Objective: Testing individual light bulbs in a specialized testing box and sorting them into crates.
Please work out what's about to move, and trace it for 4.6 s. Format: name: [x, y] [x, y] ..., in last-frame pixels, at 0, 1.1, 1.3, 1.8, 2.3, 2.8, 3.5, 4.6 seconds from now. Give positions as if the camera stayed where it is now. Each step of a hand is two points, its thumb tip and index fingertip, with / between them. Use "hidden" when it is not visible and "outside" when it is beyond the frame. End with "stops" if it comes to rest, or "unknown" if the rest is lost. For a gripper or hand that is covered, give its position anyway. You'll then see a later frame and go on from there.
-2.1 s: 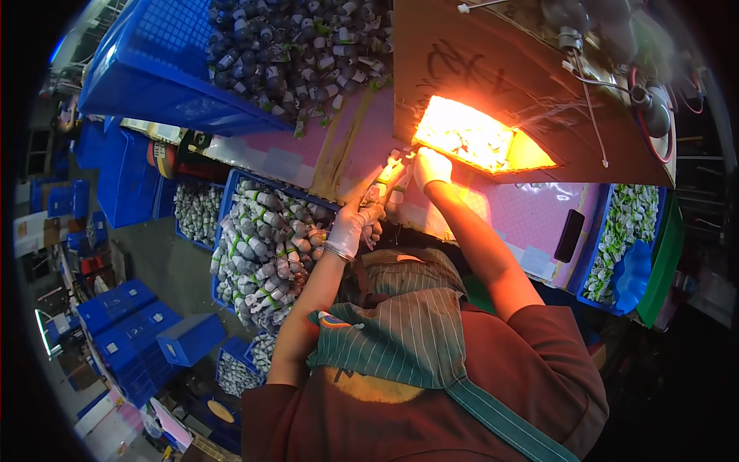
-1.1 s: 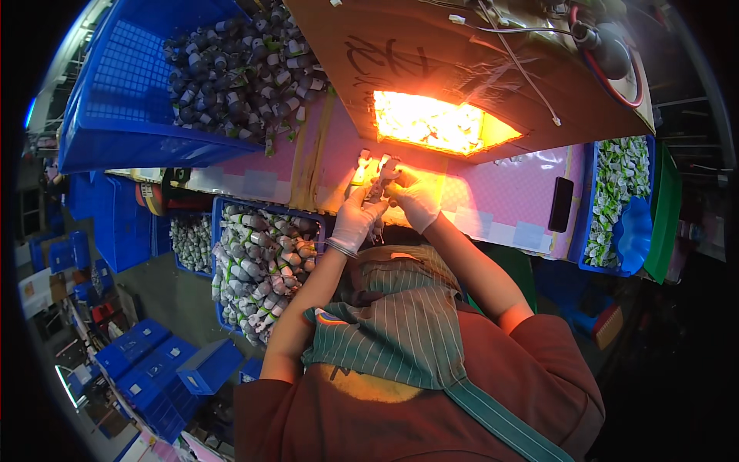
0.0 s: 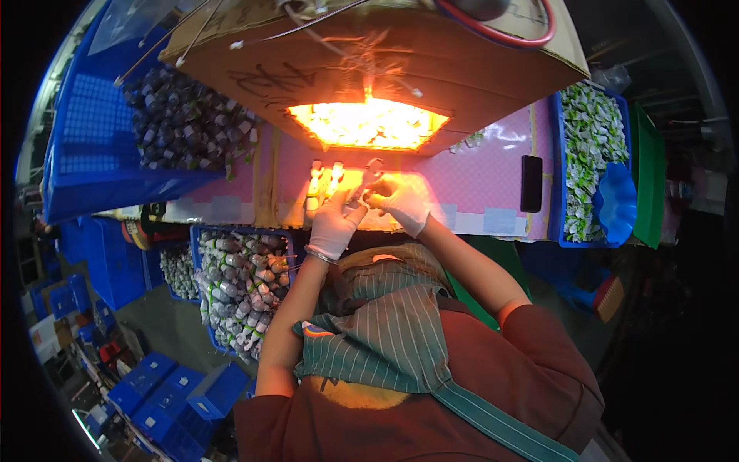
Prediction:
gray and white toy figure: [366, 182] [323, 178] [310, 181] [312, 189] [325, 198] [312, 213] [292, 190] [313, 182]
left hand: [363, 206]/[356, 192] [344, 198]/[338, 190] [332, 202]/[323, 186] [308, 197]/[319, 188] [342, 217]/[331, 195] [326, 222]/[322, 209] [313, 198]/[309, 195] [285, 159]/[281, 157]
right hand: [374, 195]/[371, 188] [355, 200]/[350, 187] [347, 209]/[342, 201] [331, 204]/[329, 196] [326, 205]/[325, 201] [327, 206]/[329, 210] [354, 192]/[354, 174] [357, 196]/[357, 189]

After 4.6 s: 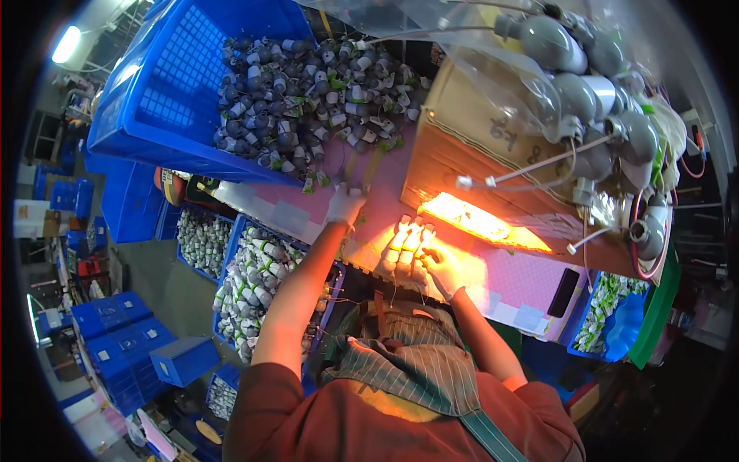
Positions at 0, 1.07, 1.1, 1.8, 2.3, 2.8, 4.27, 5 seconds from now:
gray and white toy figure: [350, 193] [398, 247] [398, 247] [392, 264] [391, 271] [387, 267] [390, 259] [367, 252]
left hand: [365, 195]/[361, 190] [386, 266]/[387, 266] [386, 265]/[385, 266] [393, 275]/[382, 247] [384, 269]/[383, 255] [387, 271]/[387, 253] [387, 274]/[389, 258] [375, 260]/[373, 246]
right hand: [421, 258]/[423, 250] [404, 238]/[403, 227] [405, 238]/[405, 229] [406, 258]/[394, 256] [399, 260]/[391, 266] [393, 261]/[386, 264] [388, 266]/[385, 260] [453, 213]/[454, 207]

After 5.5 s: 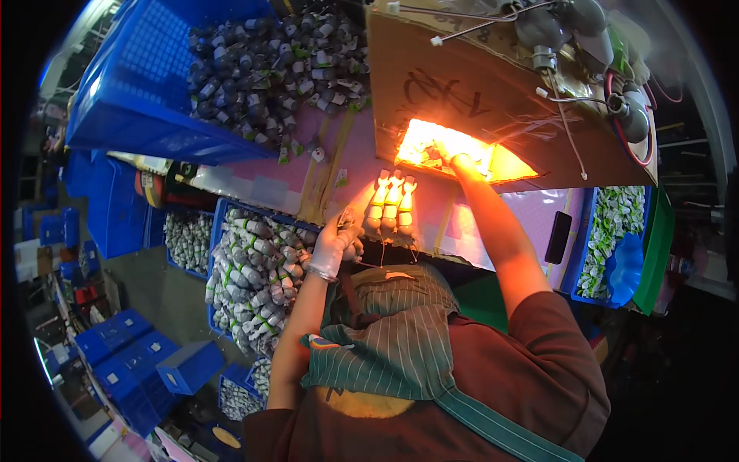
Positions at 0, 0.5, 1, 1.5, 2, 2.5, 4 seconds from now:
gray and white toy figure: [348, 223] [393, 209] [404, 199] [392, 209] [399, 200] [384, 204] [402, 216]
small green and white toy part: [498, 197] [498, 197] [498, 197] [504, 194] [426, 218] hidden hidden
left hand: [356, 227]/[353, 217] [394, 224]/[390, 210] [401, 227]/[393, 204] [394, 225]/[388, 219] [401, 225]/[396, 211] [390, 231]/[382, 212] [402, 245]/[394, 225]
right hand: [435, 147]/[435, 143] [396, 211]/[398, 201] [407, 202]/[408, 198] [495, 191]/[496, 185] [421, 223]/[423, 215] [396, 219]/[394, 216] [393, 227]/[390, 220]

